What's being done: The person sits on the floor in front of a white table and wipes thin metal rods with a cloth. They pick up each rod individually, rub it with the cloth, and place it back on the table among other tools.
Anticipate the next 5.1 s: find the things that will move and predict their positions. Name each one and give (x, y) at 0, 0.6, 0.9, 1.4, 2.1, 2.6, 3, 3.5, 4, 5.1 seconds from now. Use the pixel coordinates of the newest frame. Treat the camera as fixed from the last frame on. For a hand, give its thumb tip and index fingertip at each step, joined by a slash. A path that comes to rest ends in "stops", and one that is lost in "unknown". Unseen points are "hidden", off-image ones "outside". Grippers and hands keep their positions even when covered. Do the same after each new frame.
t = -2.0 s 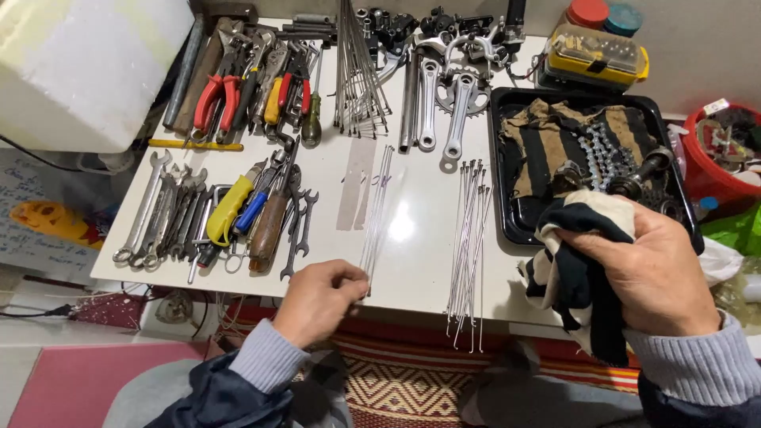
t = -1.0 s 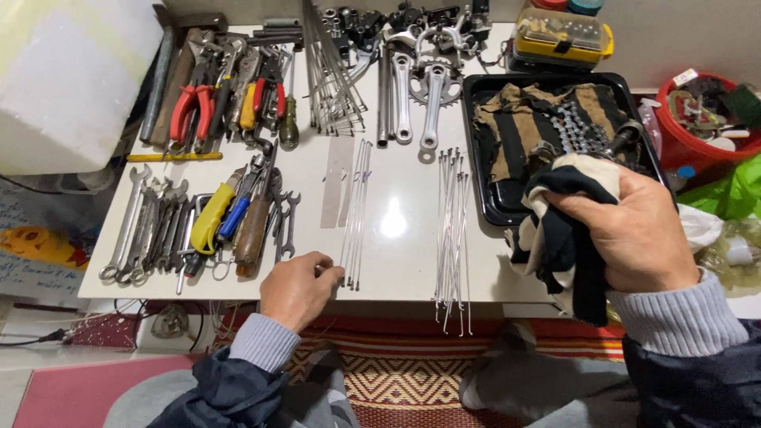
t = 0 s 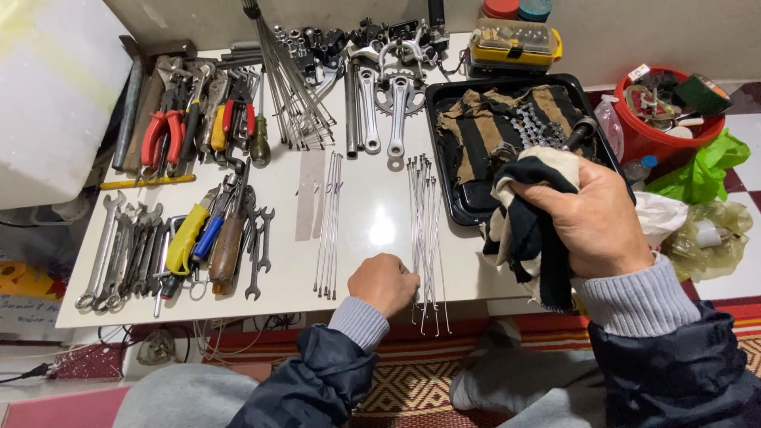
black and cream striped cloth: (531, 222) (536, 221) (542, 200) (438, 246) (459, 229) (482, 213) (455, 238) (480, 215) (426, 261) (451, 242)
thin metal spoke: (413, 241) (399, 232) (384, 238) (444, 184) (445, 220) (446, 246) (448, 205) (446, 249) (424, 196) (434, 218)
left hand: (409, 280)/(399, 286) (402, 277)/(405, 275) (387, 291)/(391, 280) (423, 273)/(430, 256) (417, 309)/(420, 300) (411, 331)/(416, 322) (416, 304)/(424, 288) (416, 333)/(428, 327) (399, 298)/(404, 287) (413, 309)/(427, 299)
right hand: (524, 192)/(519, 169) (529, 182)/(526, 164) (583, 142)/(573, 136) (433, 220)/(422, 207) (439, 203)/(436, 195) (470, 177)/(465, 169) (439, 210)/(432, 203) (476, 176)/(467, 159) (407, 255)/(396, 231) (433, 227)/(420, 206)

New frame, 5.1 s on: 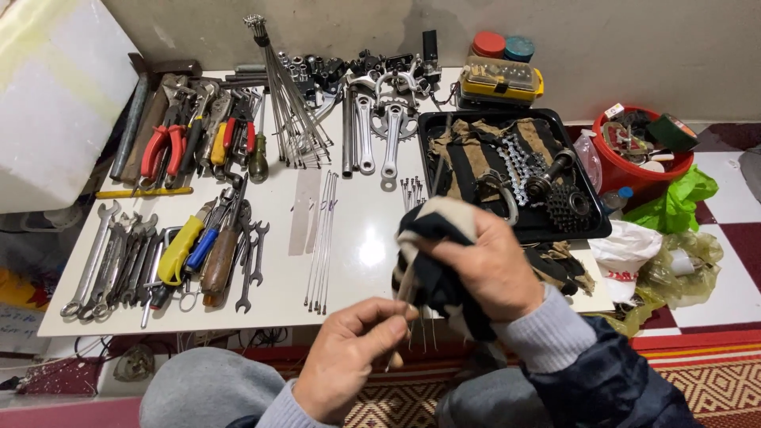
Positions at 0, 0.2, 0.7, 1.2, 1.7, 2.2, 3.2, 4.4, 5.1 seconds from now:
black and cream striped cloth: (438, 259) (473, 232) (418, 283) (472, 242) (442, 258) (419, 282) (420, 287) (461, 247) (459, 245)
thin metal spoke: (422, 238) (441, 280) (415, 221) (436, 273) (431, 246) (415, 240) (412, 242) (429, 280) (408, 270)
left hand: (401, 325)/(414, 315) (408, 361)/(422, 356) (390, 319)/(392, 308) (405, 352)/(409, 340) (404, 337)/(412, 326) (393, 327)/(400, 313) (392, 328)/(400, 321) (398, 371)/(405, 364) (374, 328)/(380, 317)
right hand: (422, 246)/(410, 226) (474, 194)/(469, 180) (398, 277)/(390, 261) (458, 206)/(457, 202) (431, 239)/(419, 223) (397, 268)/(395, 253) (397, 278)/(391, 266) (456, 207)/(452, 197) (455, 215)/(454, 202)

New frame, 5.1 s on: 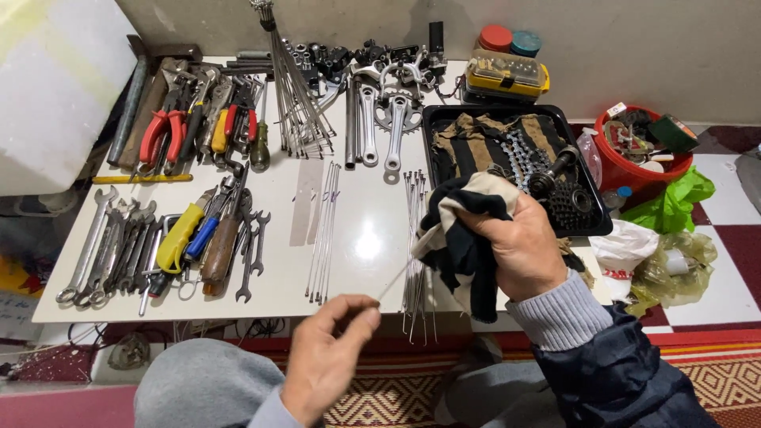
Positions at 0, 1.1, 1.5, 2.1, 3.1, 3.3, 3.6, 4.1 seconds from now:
black and cream striped cloth: (464, 240) (461, 247) (458, 241) (461, 253) (449, 251) (425, 275) (454, 251) (435, 266)
thin metal spoke: (410, 264) (378, 246) (421, 263) (421, 253) (432, 247) (421, 218) (432, 248) (428, 225)
left hand: (373, 321)/(379, 310) (317, 268)/(323, 260) (385, 318)/(399, 311) (380, 320)/(387, 308) (409, 318)/(416, 307) (399, 304)/(402, 289) (410, 321)/(415, 307) (399, 307)/(406, 294)
right hand: (460, 209)/(459, 196) (471, 250)/(447, 236) (462, 213)/(461, 187) (477, 212)/(462, 194) (450, 222)/(440, 198) (420, 259)/(407, 242) (456, 218)/(447, 199) (429, 245)/(416, 225)

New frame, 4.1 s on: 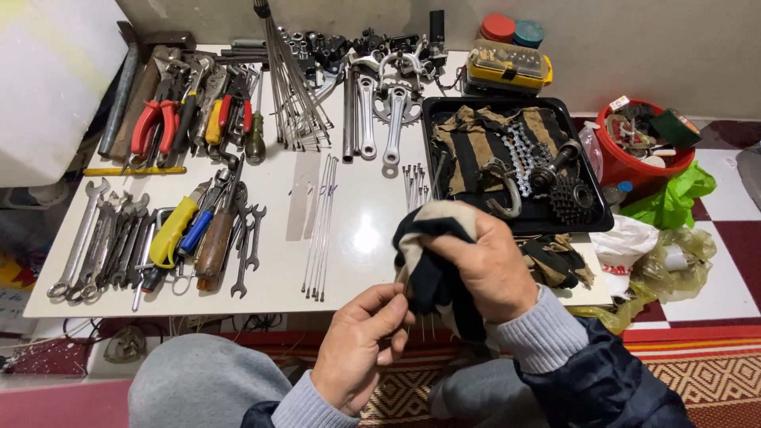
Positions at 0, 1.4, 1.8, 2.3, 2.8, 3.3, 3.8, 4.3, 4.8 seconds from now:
black and cream striped cloth: (436, 262) (430, 271) (419, 274) (402, 292) (401, 267) (409, 263) (400, 265) (393, 257) (404, 254)
thin metal spoke: (429, 220) (427, 208) (396, 212) (356, 203) (371, 222) (297, 194) (290, 201) (326, 223) (254, 196)
left hand: (399, 302)/(406, 289) (407, 303)/(411, 291) (387, 243)/(389, 221) (365, 214)/(364, 195) (378, 231)/(370, 225) (297, 189)/(286, 174) (296, 198)/(271, 201) (331, 228)/(328, 211) (243, 185)/(225, 180)
right hand: (431, 240)/(418, 219) (419, 259)/(407, 243) (417, 284)/(399, 262) (390, 304)/(384, 286) (386, 277)/(388, 256) (401, 269)/(400, 256) (412, 276)/(391, 244) (403, 277)/(381, 238) (409, 261)/(393, 234)

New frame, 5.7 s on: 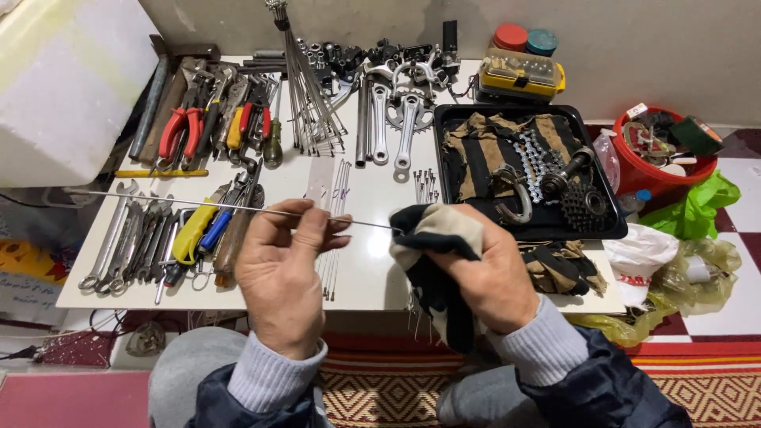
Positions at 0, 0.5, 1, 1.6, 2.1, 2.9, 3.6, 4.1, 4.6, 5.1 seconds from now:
black and cream striped cloth: (438, 264) (426, 296) (423, 287) (446, 277) (466, 261) (493, 239) (487, 249) (484, 249) (479, 251) (422, 258)
thin metal spoke: (232, 208) (316, 205) (343, 223) (441, 211) (464, 218) (447, 266) (303, 250) (312, 264) (311, 268) (357, 253)
left hand: (320, 218)/(309, 206) (337, 214)/(338, 203) (345, 225)/(353, 201) (411, 289)/(426, 289) (399, 312)/(408, 296) (400, 325)/(415, 315) (286, 292)/(285, 292) (297, 302)/(302, 282) (293, 276)/(310, 277) (324, 284)/(341, 265)
right hand: (426, 249)/(418, 226) (433, 254)/(422, 243) (433, 291)/(408, 274) (438, 258)/(428, 244) (465, 227)/(459, 213) (513, 194)/(510, 179) (491, 213)/(484, 196) (485, 217)/(479, 198) (476, 220)/(470, 208) (413, 263)/(400, 226)

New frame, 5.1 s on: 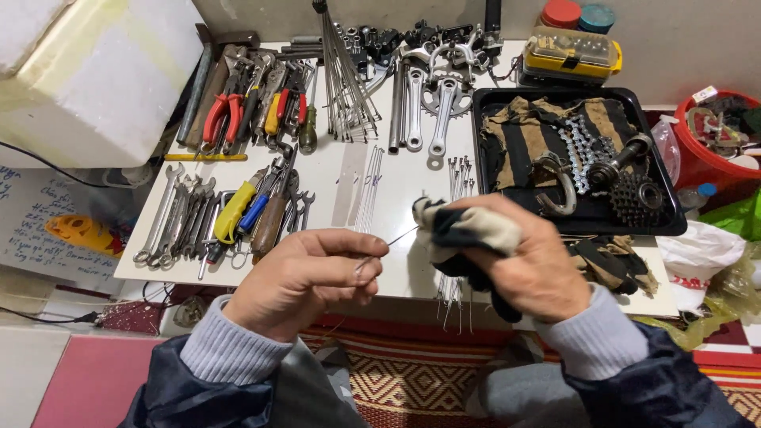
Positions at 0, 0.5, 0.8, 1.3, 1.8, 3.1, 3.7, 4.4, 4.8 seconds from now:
black and cream striped cloth: (466, 247) (454, 261) (479, 242) (469, 247) (486, 247) (488, 242) (476, 258) (467, 267) (461, 268)
thin metal spoke: (398, 239) (492, 186) (549, 153) (530, 175) (531, 173) (541, 180) (519, 189) (481, 166) (427, 210)
left hand: (365, 269)/(382, 251) (433, 208)/(436, 161) (401, 260)/(405, 262) (422, 276)/(394, 259) (415, 288)/(420, 269) (383, 279)/(387, 269) (398, 268)/(402, 260) (444, 224)/(428, 198) (418, 166)/(419, 154)
right hand: (456, 252)/(444, 213) (453, 256)/(431, 229) (510, 193)/(510, 179) (508, 196)/(500, 184) (502, 197)/(497, 189) (529, 188)/(528, 180) (490, 199)/(499, 198) (443, 249)/(449, 230) (434, 268)/(437, 250)

